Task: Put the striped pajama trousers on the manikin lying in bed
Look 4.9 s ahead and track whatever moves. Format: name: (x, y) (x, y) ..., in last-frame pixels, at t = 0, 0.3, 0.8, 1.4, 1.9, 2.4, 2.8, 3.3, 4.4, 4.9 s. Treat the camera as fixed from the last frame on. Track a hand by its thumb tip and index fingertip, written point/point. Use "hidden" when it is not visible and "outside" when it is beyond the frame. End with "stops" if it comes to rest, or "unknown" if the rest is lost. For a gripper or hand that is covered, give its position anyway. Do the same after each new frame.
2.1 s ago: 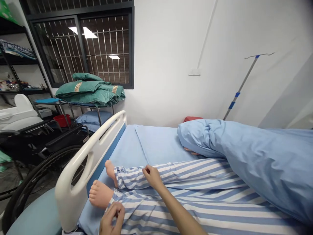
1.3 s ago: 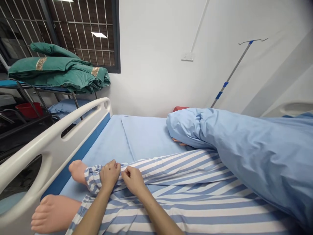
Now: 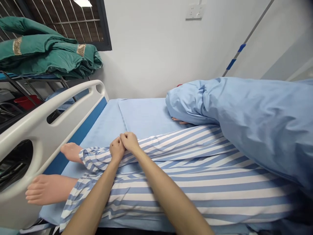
blue and white striped pajama trousers: (169, 173) (167, 172) (167, 172) (168, 171) (169, 171) (173, 170) (173, 170) (174, 169) (174, 170) (180, 169)
left hand: (122, 138)/(124, 145) (124, 139)/(122, 145) (138, 133)/(140, 139) (142, 132)/(142, 138) (149, 129)/(152, 134) (155, 130)/(155, 137) (161, 125)/(162, 131) (163, 129)/(163, 134) (174, 125)/(176, 133) (183, 116)/(186, 121)
right hand: (122, 133)/(125, 141) (136, 135)/(139, 142) (141, 130)/(143, 136) (147, 132)/(152, 139) (153, 126)/(153, 133) (159, 127)/(164, 134) (166, 121)/(168, 129) (168, 124)/(172, 129) (179, 122)/(182, 128) (188, 118)/(189, 125)

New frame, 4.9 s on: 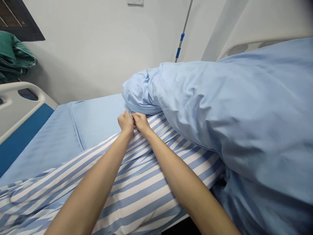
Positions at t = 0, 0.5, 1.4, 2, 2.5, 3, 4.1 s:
blue and white striped pajama trousers: (127, 175) (129, 175) (129, 176) (127, 177) (110, 181) (101, 185) (106, 183)
left hand: (127, 112)/(130, 117) (133, 118)/(134, 125) (143, 114)/(145, 118) (29, 154)/(27, 168) (41, 169)/(46, 176) (39, 171)/(48, 171) (53, 160)/(57, 166)
right hand: (132, 114)/(134, 121) (140, 111)/(140, 119) (151, 107)/(150, 113) (149, 109)/(149, 115) (128, 119)/(130, 124) (28, 166)/(35, 176) (50, 152)/(56, 161)

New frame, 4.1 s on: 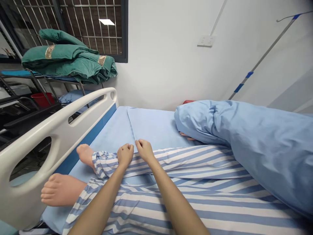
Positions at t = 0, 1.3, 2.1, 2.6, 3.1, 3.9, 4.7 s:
blue and white striped pajama trousers: (174, 184) (174, 186) (178, 188) (178, 187) (181, 187) stops
left hand: (131, 145)/(131, 151) (144, 144)/(144, 149) (152, 141)/(154, 147) (154, 141)/(155, 148) (163, 137)/(165, 143) (164, 141)/(163, 147) (172, 139)/(172, 144)
right hand: (137, 140)/(139, 148) (146, 141)/(147, 148) (157, 136)/(156, 144) (158, 139)/(157, 146) (167, 135)/(166, 141) (170, 140)/(170, 147) (179, 134)/(179, 141)

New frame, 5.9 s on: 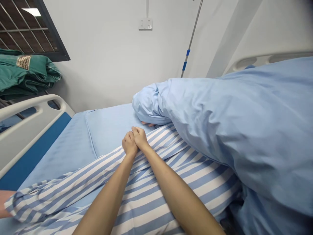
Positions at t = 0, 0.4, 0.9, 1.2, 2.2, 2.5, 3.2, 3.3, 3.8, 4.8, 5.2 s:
blue and white striped pajama trousers: (134, 186) (136, 186) (140, 185) (141, 187) (134, 182) (134, 181) (134, 181) (123, 187) (121, 188) (103, 195) (111, 191)
left hand: (131, 132)/(135, 137) (131, 133)/(136, 137) (136, 128)/(140, 134) (140, 125)/(143, 131) (118, 186)/(120, 183) unknown
right hand: (133, 127)/(135, 135) (134, 126)/(136, 133) (140, 125)/(141, 133) (144, 122)/(144, 130) (150, 124)/(149, 128) (150, 125)/(149, 129) (149, 127)/(150, 132) (149, 127)/(150, 132) (129, 130)/(132, 137) (60, 163)/(65, 171) (62, 160)/(66, 169)

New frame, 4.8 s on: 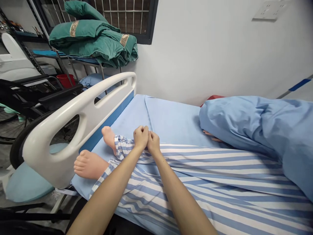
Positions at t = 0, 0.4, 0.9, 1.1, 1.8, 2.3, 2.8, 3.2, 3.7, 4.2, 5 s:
blue and white striped pajama trousers: (188, 180) (189, 180) (192, 181) (194, 180) (197, 184) (197, 185) (204, 184) (201, 186) (201, 188) (204, 190) (204, 190)
left hand: (145, 128)/(144, 135) (145, 132)/(147, 137) (149, 135)/(148, 141) (151, 134)/(149, 140) (157, 132)/(159, 139) (160, 135)/(159, 142) (172, 127)/(171, 134) (170, 132)/(170, 140) (173, 131)/(171, 141) (176, 123)/(179, 128) (185, 135)/(184, 142)
right hand: (148, 131)/(149, 139) (149, 130)/(149, 138) (154, 133)/(156, 141) (158, 131)/(160, 140) (163, 130)/(161, 138) (167, 132)/(167, 141) (176, 130)/(173, 139) (176, 131)/(174, 138) (183, 130)/(183, 139) (188, 131)/(185, 139) (193, 130)/(196, 138)

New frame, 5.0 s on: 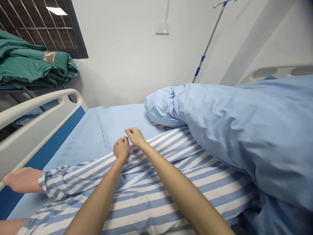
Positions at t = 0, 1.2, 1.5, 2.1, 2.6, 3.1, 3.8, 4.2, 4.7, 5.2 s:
blue and white striped pajama trousers: (147, 183) (148, 181) (150, 177) (151, 177) (152, 179) (154, 178) (148, 177) (137, 176) (135, 185) (129, 196)
left hand: (125, 138)/(128, 144) (134, 134)/(138, 140) (136, 135)/(139, 142) (148, 128)/(152, 134) (151, 130)/(154, 136) (153, 122)/(156, 129) (151, 140)/(153, 149) (70, 202)/(66, 218) (70, 201)/(77, 196) (66, 205)/(76, 201)
right hand: (128, 131)/(131, 138) (137, 129)/(139, 136) (143, 129)/(147, 137) (152, 124)/(153, 131) (162, 122)/(160, 128) (162, 124)/(159, 130) (163, 124)/(160, 128) (159, 126)/(159, 131) (76, 196)/(83, 209) (75, 202)/(79, 214)

